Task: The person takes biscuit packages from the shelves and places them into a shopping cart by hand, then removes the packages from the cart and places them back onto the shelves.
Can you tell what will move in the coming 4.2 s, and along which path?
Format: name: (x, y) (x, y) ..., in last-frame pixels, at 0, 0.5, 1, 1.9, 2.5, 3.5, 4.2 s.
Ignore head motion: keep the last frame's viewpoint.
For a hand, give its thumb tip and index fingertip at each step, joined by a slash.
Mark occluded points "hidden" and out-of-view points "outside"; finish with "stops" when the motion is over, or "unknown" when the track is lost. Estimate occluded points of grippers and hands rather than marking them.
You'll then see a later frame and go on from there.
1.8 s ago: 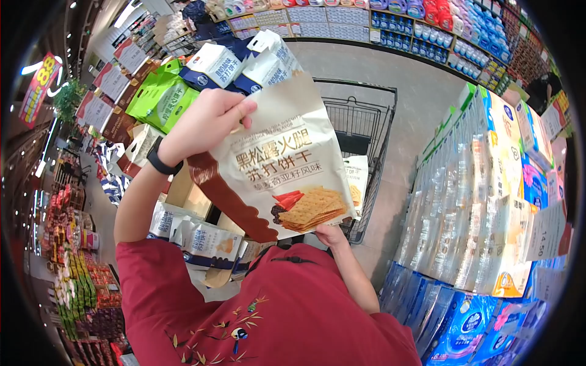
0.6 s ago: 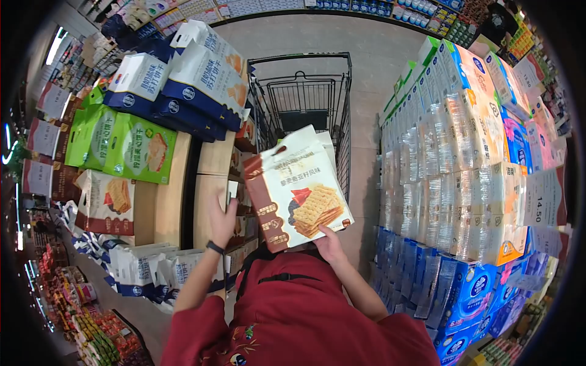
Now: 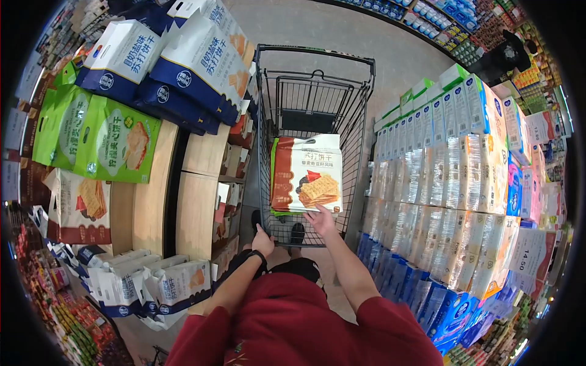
green lemon biscuit bag: (117, 140) (117, 140) (117, 140) (117, 140) (116, 139) (171, 201) (290, 228)
left hand: (273, 238)/(257, 225) (267, 239)/(255, 226) (266, 236)/(259, 229) (138, 201)/(133, 202) (117, 167)/(108, 174) (159, 244)/(157, 232) (249, 271)/(250, 253)
right hand: (317, 205)/(315, 202) (312, 202)/(310, 201) (294, 231)/(294, 230) (318, 250)/(317, 251) (325, 276)/(323, 278) (340, 232)/(337, 229) (359, 259)/(337, 241)

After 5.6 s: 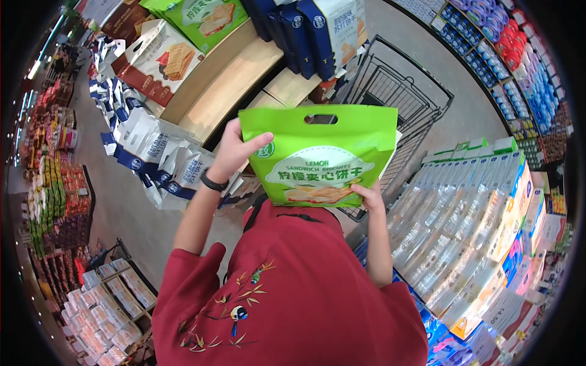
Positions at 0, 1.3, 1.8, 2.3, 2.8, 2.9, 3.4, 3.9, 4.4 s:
white and brown soda cracker bag: (396, 145) (396, 145) (396, 145) (396, 145) (396, 145) (396, 145) (396, 145) (368, 146) (367, 149)
green lemon biscuit bag: (319, 156) (227, 30) (231, 24) (231, 22) (230, 29) (229, 30) (230, 35) stops
left hand: (272, 138)/(272, 123) (215, 18)/(210, 19) (214, 5)/(209, 7) (210, 7)/(205, 1) (234, 64)/(222, 60) (233, 63)/(222, 59) (231, 70)/(227, 71) (301, 165)/(304, 161) (277, 167)/(279, 166)
right hand: (352, 187)/(356, 164) (355, 172)/(354, 172) (349, 197)/(347, 197) (348, 196)/(346, 195) (341, 201)/(340, 201) (342, 202)/(341, 202) (347, 206)/(346, 205) (359, 167)/(349, 172) (354, 168)/(352, 172)

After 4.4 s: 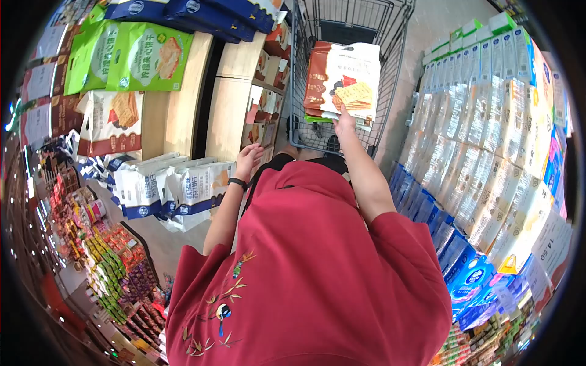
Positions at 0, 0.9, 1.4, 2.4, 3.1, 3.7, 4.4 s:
white and brown soda cracker bag: (343, 81) (358, 116) (322, 107) (191, 114) (138, 127) (141, 129) (140, 124)
left hand: (256, 147)/(259, 144) (313, 108)/(323, 104) (284, 132)/(280, 115) (130, 138)/(132, 136) (104, 148)/(105, 147) (109, 144)/(110, 144) (110, 140)/(110, 139)
right hand: (342, 105)/(344, 110) (377, 167)/(376, 156) (355, 143)/(349, 128) (228, 113)/(225, 107) (160, 120)/(165, 112) (164, 120)/(173, 115) (182, 115)/(187, 106)

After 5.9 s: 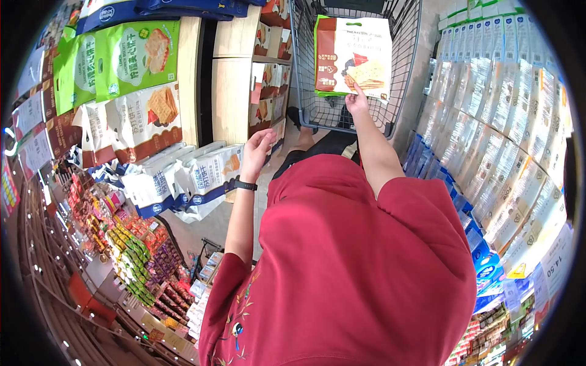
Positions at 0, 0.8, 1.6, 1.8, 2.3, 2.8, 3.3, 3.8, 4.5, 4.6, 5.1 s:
white and brown soda cracker bag: (353, 57) (356, 69) (318, 84) (289, 98) (252, 109) (205, 104) (159, 120) (163, 116) (156, 119) (153, 123) (153, 123)
left hand: (269, 134)/(272, 131) (298, 115)/(300, 111) (237, 121)/(238, 111) (216, 152)/(219, 143) (176, 171)/(179, 166) (133, 144)/(135, 141) (112, 148)/(113, 148) (115, 143)/(117, 142) (116, 148)/(109, 147) (133, 148)/(125, 146) (296, 137)/(295, 131)
right hand: (355, 83)/(355, 84) (375, 109)/(375, 97) (387, 124)/(372, 103) (356, 113)/(344, 96) (305, 110)/(296, 98) (226, 97)/(222, 95) (168, 113)/(172, 111) (172, 119)/(187, 109) (235, 115)/(242, 118) (263, 110)/(266, 116) (356, 96)/(353, 102)

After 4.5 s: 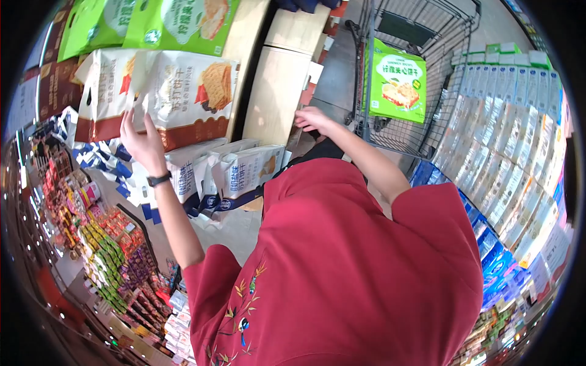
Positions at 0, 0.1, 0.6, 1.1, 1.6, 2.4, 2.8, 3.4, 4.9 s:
green lemon biscuit bag: (398, 82) (398, 82) (398, 82) (394, 85) (405, 84) (427, 96) (359, 76) (287, 66) (197, 15)
left hand: (145, 114)/(133, 109) (180, 117)/(169, 110) (352, 146)/(347, 139) (366, 141)/(363, 141) (382, 141)/(377, 142) (369, 45)/(397, 57) (248, 75)/(295, 69) (195, 115)/(210, 104) (144, 8)/(142, 23)
right hand: (294, 111)/(297, 117) (331, 112)/(329, 119) (403, 116)/(396, 121) (406, 104)/(402, 106) (422, 101)/(423, 99) (456, 144)/(451, 129) (419, 118)/(405, 97) (349, 75)/(334, 66) (243, 7)/(246, 9)

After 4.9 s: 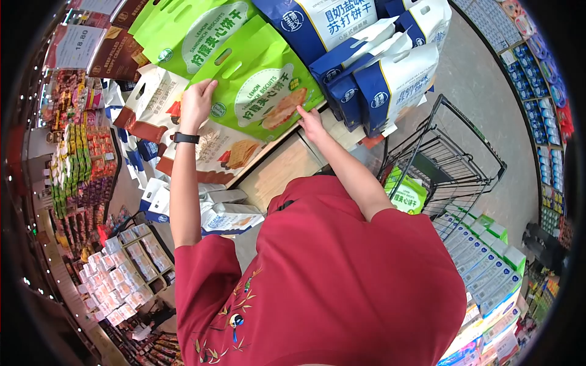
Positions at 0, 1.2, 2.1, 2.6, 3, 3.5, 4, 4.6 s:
green lemon biscuit bag: (261, 87) (261, 96) (268, 152) (268, 152) (268, 152) (268, 152) hidden hidden
green lemon biscuit bag: (406, 192) (406, 192) (406, 192) (406, 192) (406, 192) (371, 208) (372, 206) (379, 222)
left hand: (216, 81)/(209, 91) (213, 107)/(200, 103) (289, 246)/(289, 241) (329, 262)/(321, 252) (328, 255)/(324, 248) (324, 258)/(320, 252) stops
right hand: (298, 106)/(301, 104) (365, 192)/(368, 189) (350, 253)/(358, 255) (337, 255)/(341, 251) (332, 265)/(336, 260) (367, 240)/(361, 241) (361, 230)/(360, 231) (376, 248)/(378, 244)

